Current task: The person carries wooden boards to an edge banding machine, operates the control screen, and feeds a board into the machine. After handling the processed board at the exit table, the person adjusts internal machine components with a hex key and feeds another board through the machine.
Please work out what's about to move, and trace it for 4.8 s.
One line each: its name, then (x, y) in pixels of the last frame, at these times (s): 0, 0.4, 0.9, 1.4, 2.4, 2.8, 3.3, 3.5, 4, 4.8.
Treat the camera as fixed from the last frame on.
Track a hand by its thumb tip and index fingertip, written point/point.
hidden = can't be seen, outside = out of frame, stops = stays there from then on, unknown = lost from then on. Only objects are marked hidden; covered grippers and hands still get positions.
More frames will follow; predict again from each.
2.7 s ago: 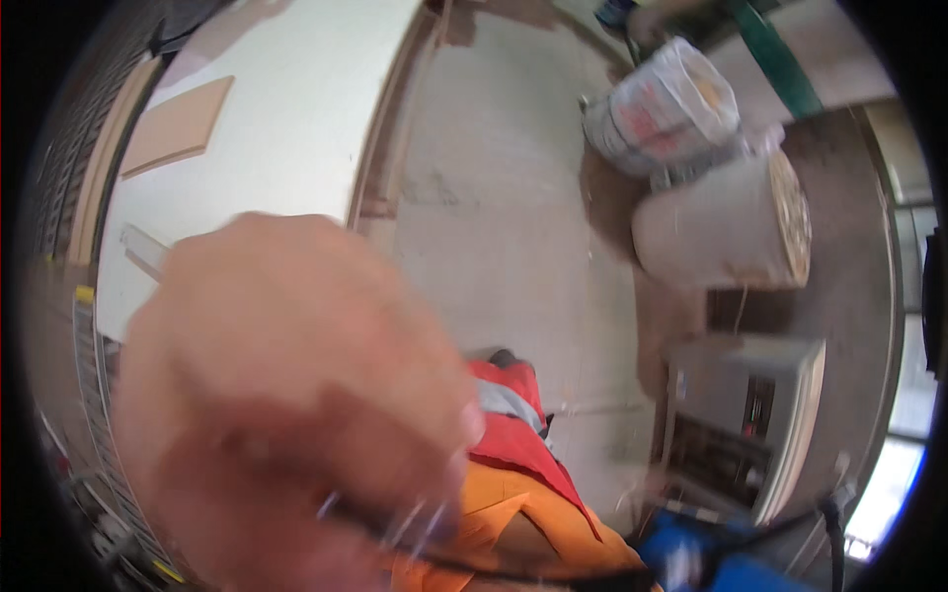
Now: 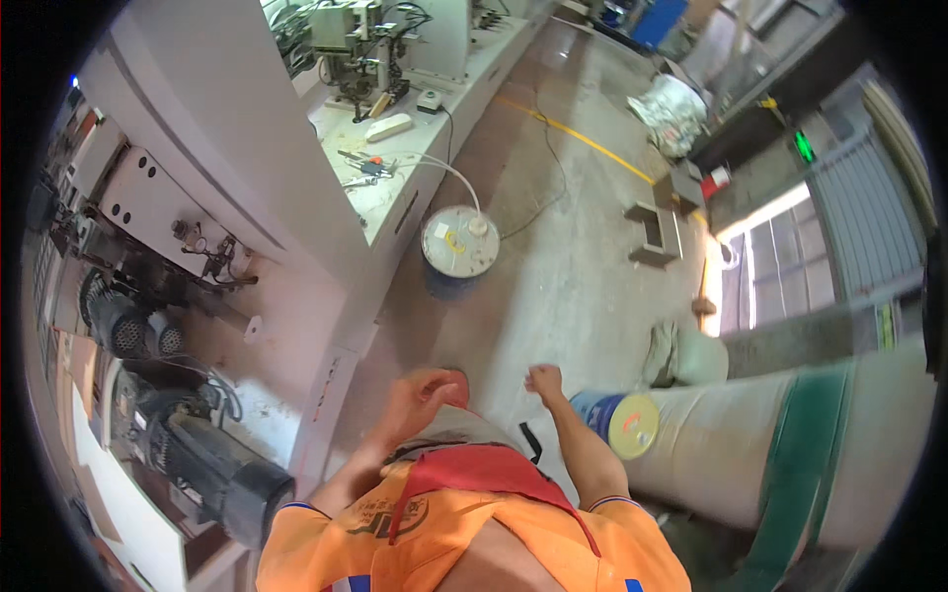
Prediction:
thin metal hex key: hidden (535, 233) (424, 125) (420, 128) (445, 94) (451, 88) (404, 39) (396, 35) stops
silver socket wrench: hidden (440, 65) (440, 65) (440, 65) (440, 65) (435, 90) (460, 59) (452, 14) (398, 14) (388, 25)
left hand: (461, 390)/(458, 378) (495, 202)/(488, 201) (460, 201)/(455, 207) (494, 149)/(488, 157) (461, 99)/(462, 103) (469, 86)/(470, 92) (418, 40)/(413, 44) (408, 38)/(405, 41) stops
right hand: (535, 376)/(534, 381) (520, 214)/(520, 221) (440, 144)/(438, 141) (427, 145)/(426, 139) (455, 99)/(459, 102) (445, 107)/(444, 104) (473, 70)/(479, 72) (471, 17)/(472, 21) (413, 7)/(412, 9) (401, 21)/(393, 24)

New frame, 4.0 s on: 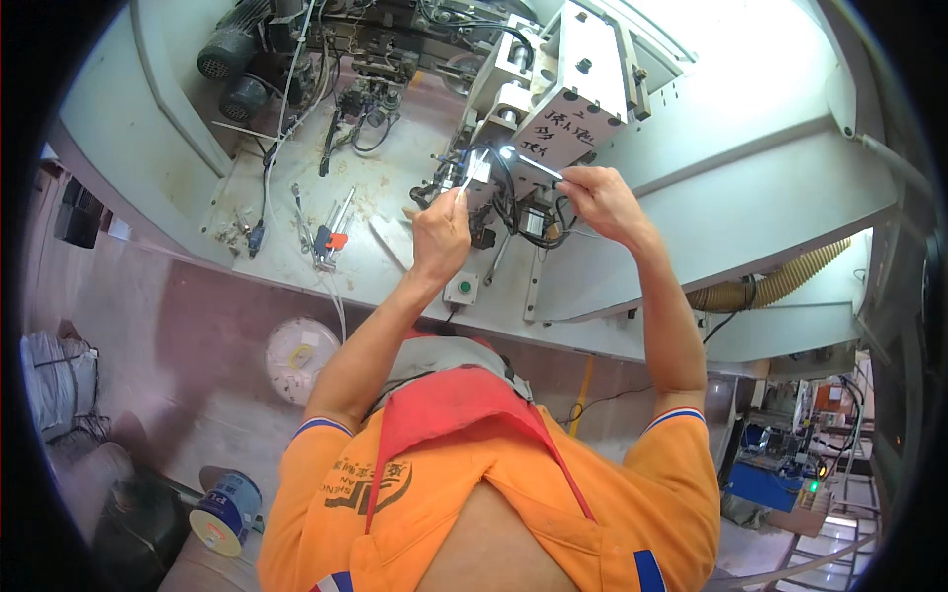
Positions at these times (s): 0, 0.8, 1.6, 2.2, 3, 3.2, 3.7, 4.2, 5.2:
silver socket wrench: (535, 164) (514, 158) (519, 148) (488, 122) (491, 129) (493, 125) (492, 128) (497, 131) (505, 132)
left hand: (461, 198)/(466, 194) (453, 202)/(458, 197) (462, 201)/(465, 200) (473, 196)/(477, 195) (475, 194)/(468, 181) (473, 201)/(475, 192) (474, 209)/(492, 227) (465, 203)/(487, 209) (478, 195)/(497, 203)
right hand: (565, 186)/(564, 186) (544, 178)/(537, 167) (551, 157)/(552, 157) (503, 97)/(497, 94) (514, 111)/(521, 113) (514, 111)/(521, 113) (518, 113)/(524, 113) (521, 118)/(532, 114) (529, 128)/(546, 121)

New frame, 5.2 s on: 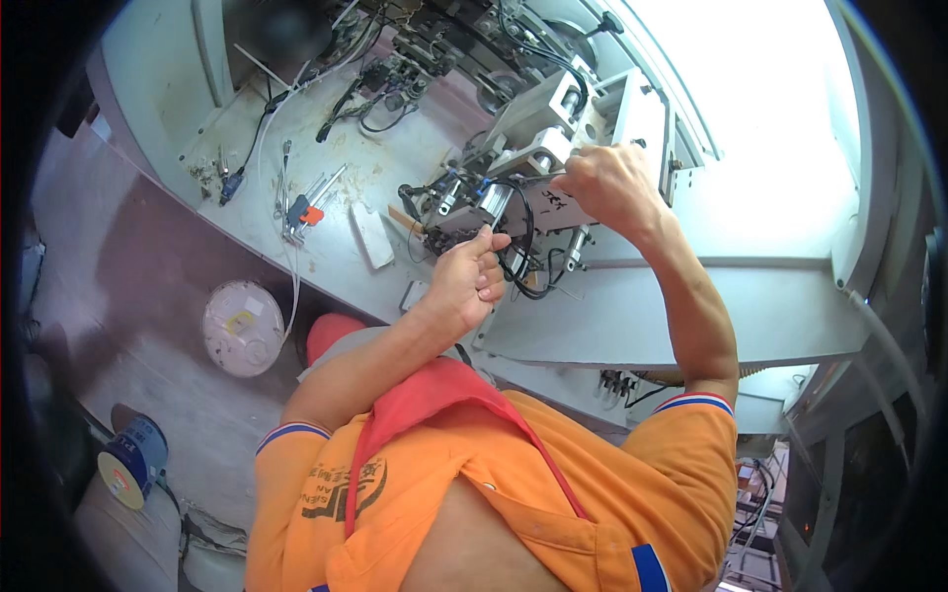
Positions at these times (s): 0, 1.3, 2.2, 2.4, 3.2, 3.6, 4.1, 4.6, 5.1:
silver socket wrench: (535, 178) (543, 165) (558, 167) (557, 170) (555, 175) (554, 174) (551, 174) stops
left hand: (487, 229)/(502, 242) (488, 232)/(505, 250) (484, 231)/(499, 247) (483, 231)/(498, 244) (485, 231)/(496, 242) (483, 233)/(495, 241) (481, 235)/(494, 241) (488, 235)/(491, 232) (487, 237)/(489, 222)
right hand: (562, 185)/(580, 184) (539, 122)/(577, 133) (567, 108)/(602, 125) (565, 120)/(599, 137) (563, 127)/(585, 142) (559, 129)/(585, 141) (561, 154)/(583, 148) (575, 172)/(582, 150) (574, 169)/(581, 149)

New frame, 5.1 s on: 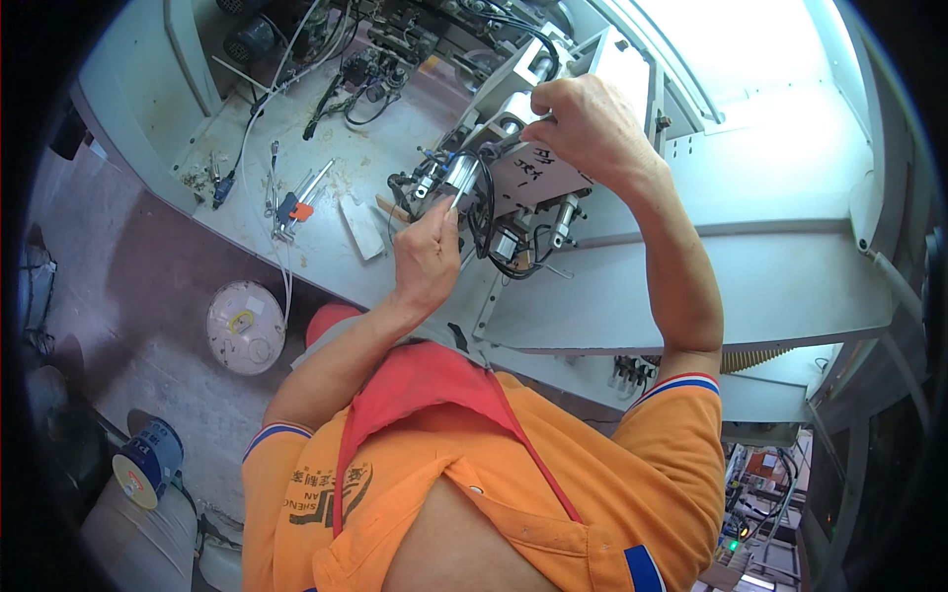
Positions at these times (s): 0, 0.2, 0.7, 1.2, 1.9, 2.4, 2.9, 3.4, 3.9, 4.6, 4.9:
silver socket wrench: (508, 142) (508, 142) (505, 141) (496, 136) (506, 143) (526, 157) (497, 144) stops
left hand: (452, 214)/(456, 200) (453, 214)/(456, 196) (442, 227)/(453, 194) stops
right hand: (537, 133)/(543, 111) (535, 130)/(548, 116) (528, 125)/(543, 113) (500, 107)/(515, 92) (529, 131)/(549, 124) (553, 168)/(581, 180) (508, 119)/(520, 104) (513, 111)/(520, 102) (517, 127)/(539, 118) (508, 119)/(524, 109) (515, 124)/(533, 119)

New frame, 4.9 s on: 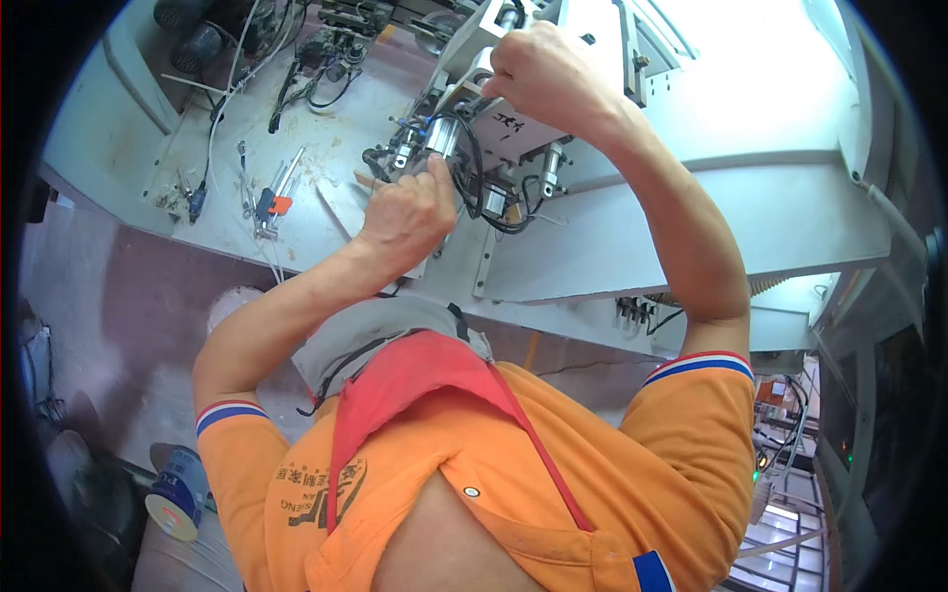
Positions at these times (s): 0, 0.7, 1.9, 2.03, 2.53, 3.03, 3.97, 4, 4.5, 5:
thin metal hex key: (446, 147) (450, 146) (371, 235) (373, 242) (383, 243) hidden hidden hidden hidden hidden
silver socket wrench: (477, 104) (483, 110) (563, 209) (515, 306) (465, 259) (443, 259) hidden hidden hidden hidden
left hand: (423, 195)/(435, 156) (431, 199)/(439, 161) (368, 262)/(366, 252) (370, 259)/(359, 249) (274, 392)/(278, 391) (224, 459)/(231, 453) (161, 454)/(167, 453) (158, 452)/(164, 450) (139, 455)/(143, 455) (68, 407)/(69, 406)
right hand: (491, 82)/(509, 75) (508, 101)/(530, 95) (585, 205)/(595, 200) (522, 308)/(539, 307) (458, 282)/(469, 269) (361, 357)/(367, 359) (269, 362)/(278, 374) (260, 356)/(267, 368) (116, 341)/(123, 344) unknown

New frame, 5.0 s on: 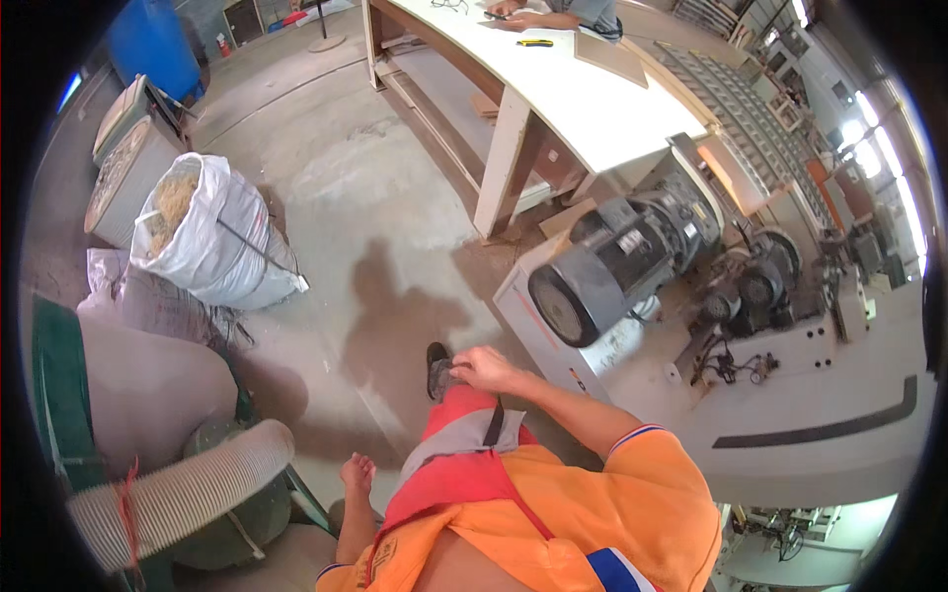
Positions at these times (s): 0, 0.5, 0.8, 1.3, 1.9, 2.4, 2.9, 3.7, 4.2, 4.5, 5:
square wooden board with label: (610, 58) (610, 58) (610, 58) (605, 67) (551, 62) (388, 1) (281, 16) outside outside outside outside
left hand: (354, 456)/(360, 459) (314, 343)/(317, 348) (357, 139)/(360, 146) (577, 66)/(572, 62) (533, 71)/(529, 77) (361, 15)/(369, 24) (261, 27)/(268, 19) outside outside outside outside
right hand: (454, 373)/(458, 369) (445, 120)/(450, 123) (561, 85)/(568, 88) (629, 82)/(646, 91) (597, 123)/(591, 143) (398, 10)/(407, 9) outside outside outside outside outside

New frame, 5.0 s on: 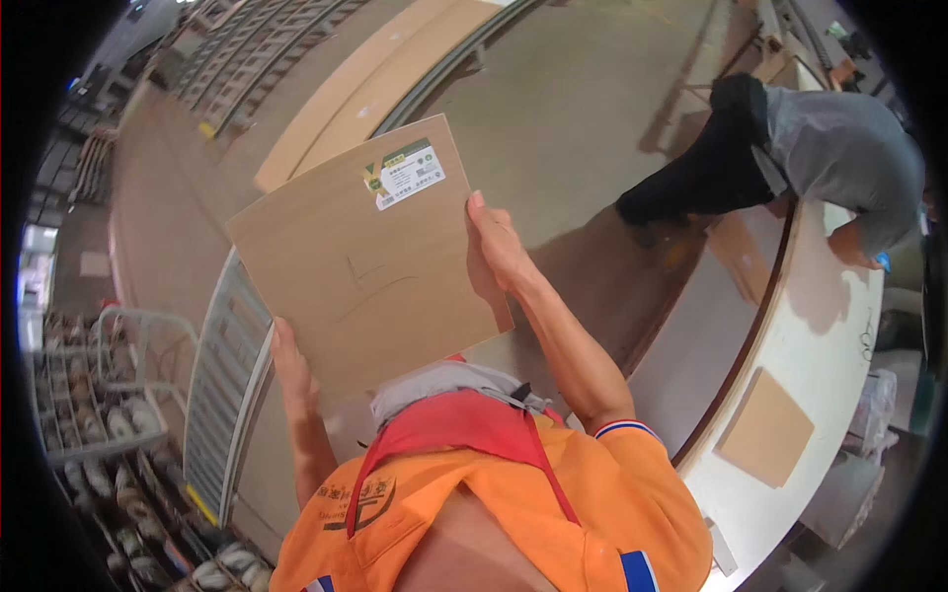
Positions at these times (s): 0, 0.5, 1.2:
square wooden board with label: (373, 259) (568, 9) outside
left hand: (282, 319)/(298, 301) outside outside
right hand: (479, 197)/(451, 222) (648, 25)/(621, 34) outside

